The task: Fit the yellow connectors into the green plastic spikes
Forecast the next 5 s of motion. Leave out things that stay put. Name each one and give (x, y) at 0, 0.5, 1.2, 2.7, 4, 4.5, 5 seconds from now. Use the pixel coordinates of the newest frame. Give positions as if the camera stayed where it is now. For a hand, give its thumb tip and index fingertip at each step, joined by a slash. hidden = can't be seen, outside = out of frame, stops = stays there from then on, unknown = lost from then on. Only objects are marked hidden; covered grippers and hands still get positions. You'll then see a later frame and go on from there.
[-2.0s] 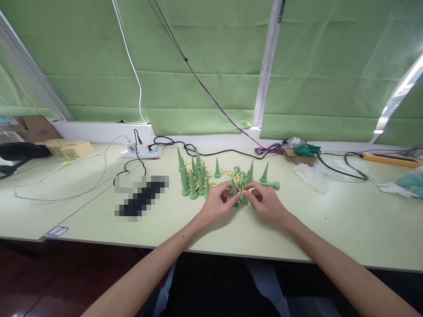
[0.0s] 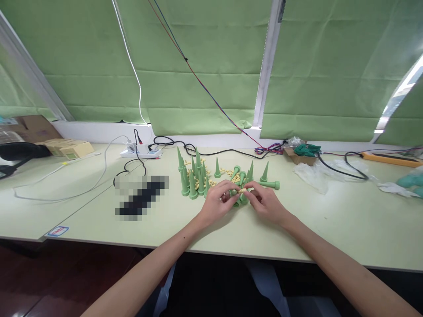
green plastic spike: (234, 194) (236, 197) (237, 198) (188, 159) (190, 164) stops
small yellow connector: (242, 190) (242, 192) (244, 194) (197, 160) hidden hidden hidden
green plastic spike: hidden hidden hidden (229, 199) (235, 195) (233, 192) (232, 182)
left hand: (239, 195)/(242, 192) (237, 198)/(244, 195) (238, 199)/(245, 198) (195, 159)/(192, 161) (235, 194)/(233, 198) (232, 196)/(229, 196) (229, 186)/(227, 184)
right hand: (245, 193)/(244, 193) (247, 192)/(246, 197) (245, 187)/(255, 205) (242, 188)/(249, 206) (244, 190)/(246, 198) (239, 201)/(237, 199) (239, 200)/(235, 198)

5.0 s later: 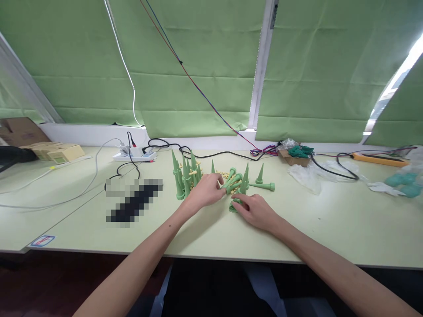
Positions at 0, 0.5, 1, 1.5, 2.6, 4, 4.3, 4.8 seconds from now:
green plastic spike: (228, 185) (222, 173) (223, 191) (223, 192) (222, 192) (221, 193) (221, 193) (225, 196)
small yellow connector: hidden hidden hidden hidden (230, 201) (223, 211) (222, 211) (232, 195)
green plastic spike: (235, 206) (240, 203) (236, 205) hidden hidden (237, 196) stops
left hand: (225, 189)/(223, 187) (225, 179)/(222, 180) (226, 195)/(220, 198) (227, 196)/(221, 199) (224, 197)/(220, 200) (225, 188)/(217, 198) (226, 189)/(217, 198) (231, 188)/(224, 198)
right hand: (235, 203)/(231, 201) (237, 204)/(236, 204) (239, 195)/(238, 199) (236, 196)/(237, 201) (238, 199)/(233, 200) (226, 213)/(221, 213) (227, 211)/(222, 214) (235, 195)/(234, 196)

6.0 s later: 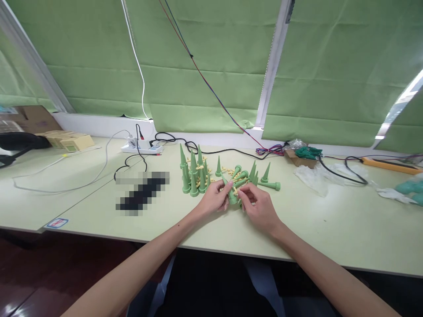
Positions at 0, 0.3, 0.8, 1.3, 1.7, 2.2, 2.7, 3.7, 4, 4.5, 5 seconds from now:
green plastic spike: (231, 193) (231, 193) (231, 194) (231, 194) (230, 194) (230, 188) (231, 189) (231, 189) (228, 187) (225, 187) (224, 186)
right hand: (239, 193)/(239, 197) (240, 193)/(240, 200) (239, 194)/(242, 201) (239, 194)/(241, 202) (239, 194)/(241, 202) (235, 199)/(237, 197) (236, 202)/(237, 204) (235, 202)/(238, 203) (234, 201)/(237, 198) (241, 191)/(237, 191) (241, 199)/(236, 198)

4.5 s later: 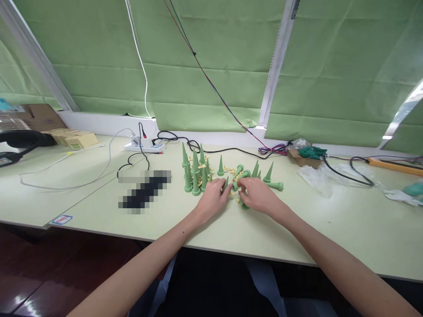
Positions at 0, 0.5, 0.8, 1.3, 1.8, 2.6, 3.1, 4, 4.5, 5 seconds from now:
left hand: (232, 184)/(223, 193) (233, 184)/(225, 190) (233, 191)/(227, 192) (232, 197)/(229, 194) (235, 194)/(232, 194) (239, 188)/(233, 186) (239, 188)/(235, 187) (238, 188)/(237, 188) (239, 191)/(241, 190) (239, 191)/(240, 190)
right hand: (243, 191)/(239, 191) (243, 199)/(238, 197) (244, 197)/(239, 198) (242, 192)/(238, 196) (242, 184)/(236, 186) (243, 181)/(239, 183) (240, 183)/(238, 186) (239, 184)/(240, 189) (240, 184)/(246, 196) (240, 184)/(245, 196)

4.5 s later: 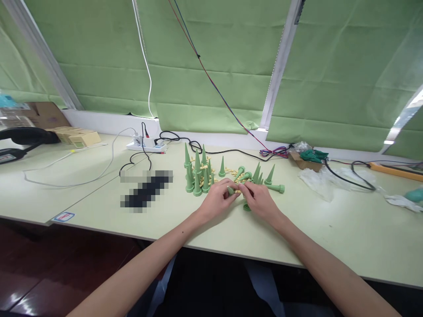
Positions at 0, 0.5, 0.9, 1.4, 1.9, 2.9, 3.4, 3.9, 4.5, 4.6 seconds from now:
right hand: (241, 185)/(247, 198) (241, 186)/(246, 197) (241, 187)/(239, 189) (242, 185)/(246, 197) (241, 186)/(248, 197) (240, 188)/(241, 193) (242, 186)/(242, 192) (242, 187)/(241, 191) (242, 188)/(243, 194) (242, 188)/(243, 194)

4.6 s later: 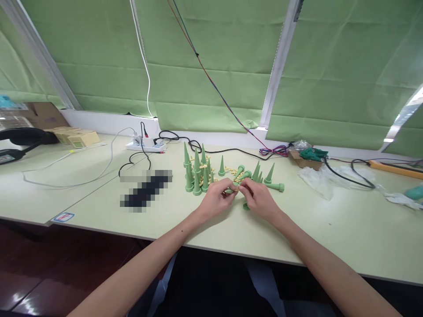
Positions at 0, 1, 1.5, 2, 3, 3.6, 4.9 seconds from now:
green plastic spike: (228, 191) (230, 191) (230, 191) (224, 183) (187, 161) (188, 163) (189, 165)
left hand: (236, 192)/(235, 194) (235, 193)/(239, 195) (234, 193)/(238, 195) (232, 186)/(233, 182) (192, 158)/(190, 156) (192, 159)/(189, 159) (236, 172)/(240, 179)
right hand: (242, 187)/(242, 193) (241, 186)/(247, 198) (240, 186)/(247, 197) (239, 186)/(248, 198) (235, 189)/(247, 201) (228, 201)/(237, 212) (221, 213)/(230, 222)

